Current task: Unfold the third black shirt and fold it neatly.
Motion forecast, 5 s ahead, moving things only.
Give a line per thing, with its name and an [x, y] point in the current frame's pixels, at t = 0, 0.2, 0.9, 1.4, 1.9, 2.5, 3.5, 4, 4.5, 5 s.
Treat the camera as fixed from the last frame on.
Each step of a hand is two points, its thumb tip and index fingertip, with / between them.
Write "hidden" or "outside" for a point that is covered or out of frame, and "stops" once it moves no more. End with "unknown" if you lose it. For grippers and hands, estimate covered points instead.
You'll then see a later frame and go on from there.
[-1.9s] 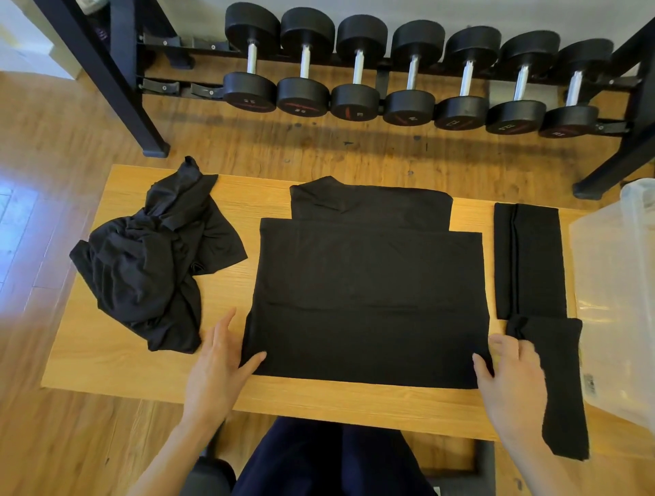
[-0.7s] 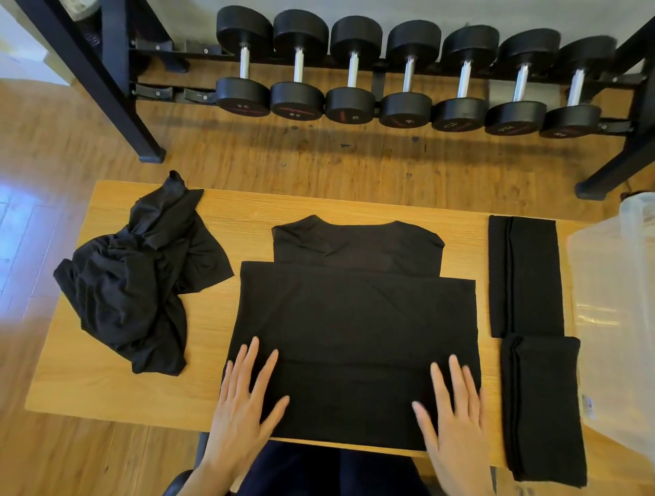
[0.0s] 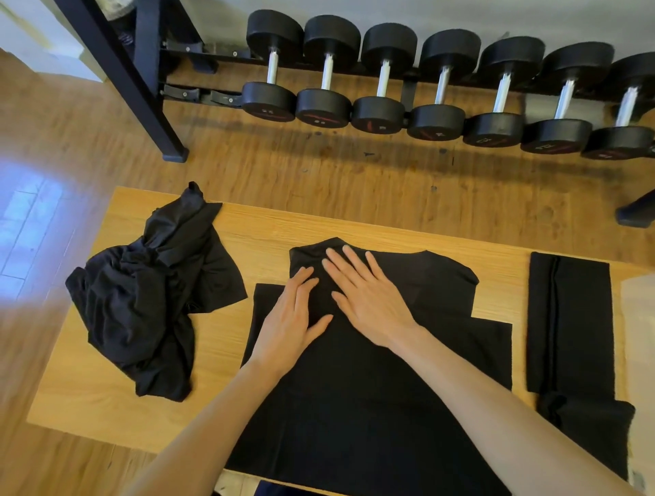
black sleeveless shirt: [374, 373] [374, 373] [374, 373] [374, 373] [374, 375] [374, 375] [376, 383] [383, 387] [376, 350] [373, 346]
left hand: [329, 315]/[310, 281] [329, 312]/[302, 263] [337, 308]/[321, 259] [344, 314]/[328, 258] [326, 314]/[303, 262] [275, 307]/[265, 269] [273, 330]/[271, 309] [234, 324]/[252, 301] [269, 250]/[275, 241] [264, 243]/[268, 238]
right hand: [336, 291]/[330, 259] [339, 270]/[336, 239] [396, 316]/[399, 281] [467, 282]/[474, 258] [471, 266]/[476, 270] [484, 271]/[484, 266] [498, 357]/[500, 341] [589, 395]/[539, 326] [506, 279]/[503, 265] [507, 268]/[512, 259]

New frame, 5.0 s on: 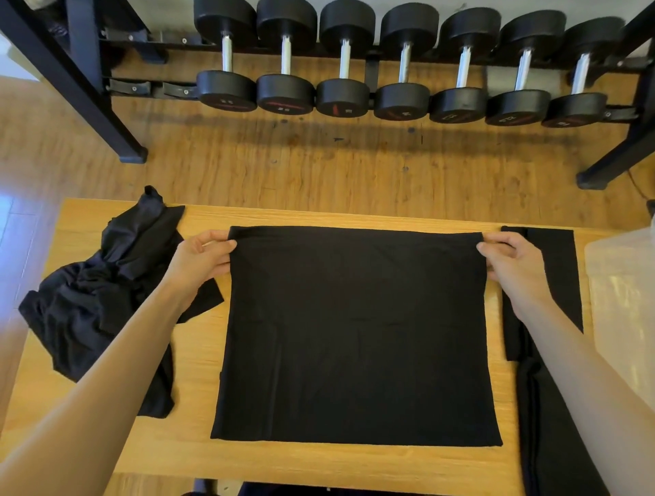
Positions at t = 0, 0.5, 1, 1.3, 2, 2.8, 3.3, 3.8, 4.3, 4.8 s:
black sleeveless shirt: [356, 335] [356, 334] [356, 334] [356, 334] [356, 334] [357, 340] [359, 339] [358, 302] [362, 289] [359, 274]
left hand: [235, 243]/[238, 238] [325, 309]/[317, 269] [312, 341]/[299, 300] [324, 385]/[318, 341] [309, 412]/[297, 365] [218, 449]/[225, 433] [217, 414]/[223, 414] [217, 301]/[224, 293] [283, 272]/[280, 263] [369, 311]/[368, 296]
right hand: [479, 244]/[484, 235] [385, 286]/[398, 252] [386, 319]/[407, 284] [355, 371]/[368, 332] [372, 411]/[388, 369] [484, 449]/[472, 433] [482, 416]/[480, 417] [481, 298]/[475, 286] [468, 264]/[469, 250] [383, 304]/[388, 290]

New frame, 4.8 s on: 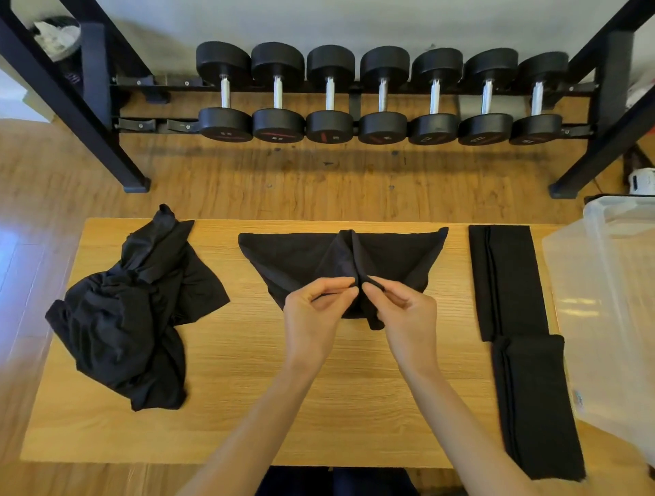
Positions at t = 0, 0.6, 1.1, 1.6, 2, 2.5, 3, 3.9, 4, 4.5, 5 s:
black sleeveless shirt: [346, 264] [343, 265] [343, 265] [353, 268] [351, 271] [356, 274] [359, 277] [357, 261] [370, 259] [371, 301] [370, 489]
left hand: [355, 292]/[353, 279] [356, 297]/[351, 284] [354, 299]/[354, 285] [336, 239]/[337, 235] [347, 236]/[341, 227] [352, 237]/[351, 230] [347, 235]/[353, 232] [300, 128]/[316, 134] [289, 108]/[304, 118] [231, 146]/[243, 105] [214, 397]/[237, 374]
right hand: [366, 286]/[369, 273] [362, 292]/[356, 275] [354, 293]/[355, 275] [364, 296]/[364, 281] [365, 310]/[361, 299] [371, 316]/[365, 308] [373, 327]/[371, 313] [437, 285]/[443, 281] [454, 270]/[463, 270] [529, 226]/[536, 191] [569, 441]/[547, 416]

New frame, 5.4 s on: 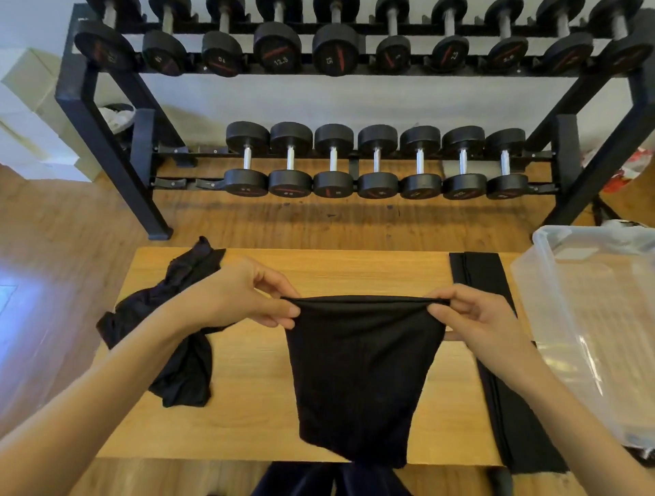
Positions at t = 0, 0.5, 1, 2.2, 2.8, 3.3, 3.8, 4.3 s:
black sleeveless shirt: [360, 373] [354, 343] [356, 322] [355, 317] stops
left hand: [300, 314]/[301, 311] [314, 267]/[314, 268] [314, 249]/[311, 252] [325, 290]/[323, 268] [333, 318]/[329, 290] [338, 362]/[331, 331] [340, 376]/[337, 343] [324, 402]/[324, 371]
right hand: [431, 309]/[419, 303] [399, 264]/[391, 265] [387, 246]/[388, 249] [360, 280]/[366, 258] [378, 305]/[392, 283] [365, 357]/[378, 332] [354, 374]/[360, 344] [379, 389]/[379, 368]

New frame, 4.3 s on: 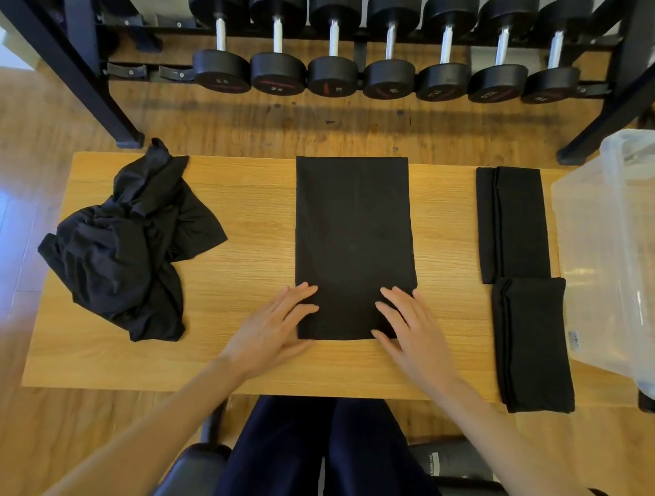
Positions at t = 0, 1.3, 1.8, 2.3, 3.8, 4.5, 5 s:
black sleeveless shirt: [354, 248] [354, 230] [354, 217] [355, 217] [355, 224] [355, 221] [358, 226]
left hand: [312, 340]/[314, 306] [301, 278]/[299, 277] [297, 223]/[295, 228] [303, 226]/[298, 234] [297, 223]/[291, 220] [317, 241]/[319, 222] [309, 174]/[297, 148]
right hand: [375, 328]/[378, 303] [404, 302]/[396, 293] [392, 225]/[387, 227] [406, 223]/[415, 245] [405, 244]/[414, 222] [377, 239]/[379, 221] [398, 173]/[406, 164]

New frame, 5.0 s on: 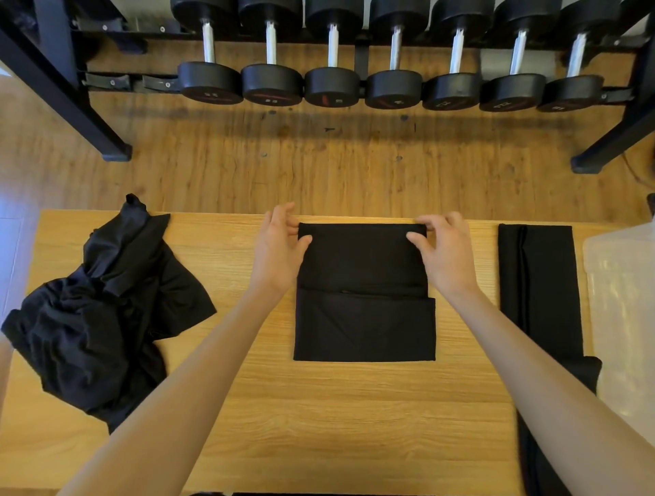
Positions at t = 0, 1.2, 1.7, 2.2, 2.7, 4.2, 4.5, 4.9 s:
black sleeveless shirt: [363, 292] [368, 335] [367, 336] [365, 333] [355, 333] [355, 333] [357, 334] [360, 345]
left hand: [307, 236]/[293, 204] [302, 314]/[303, 311] [302, 367]/[302, 364] [294, 363]/[302, 358] [342, 344]/[342, 301] [321, 321]/[309, 274] [324, 319]/[312, 281] [315, 327]/[304, 307]
right hand: [409, 233]/[418, 219] [440, 308]/[435, 306] [420, 366]/[417, 366] [428, 368]/[413, 360] [363, 340]/[362, 301] [395, 322]/[406, 290] [398, 322]/[412, 296] [400, 336]/[412, 332]

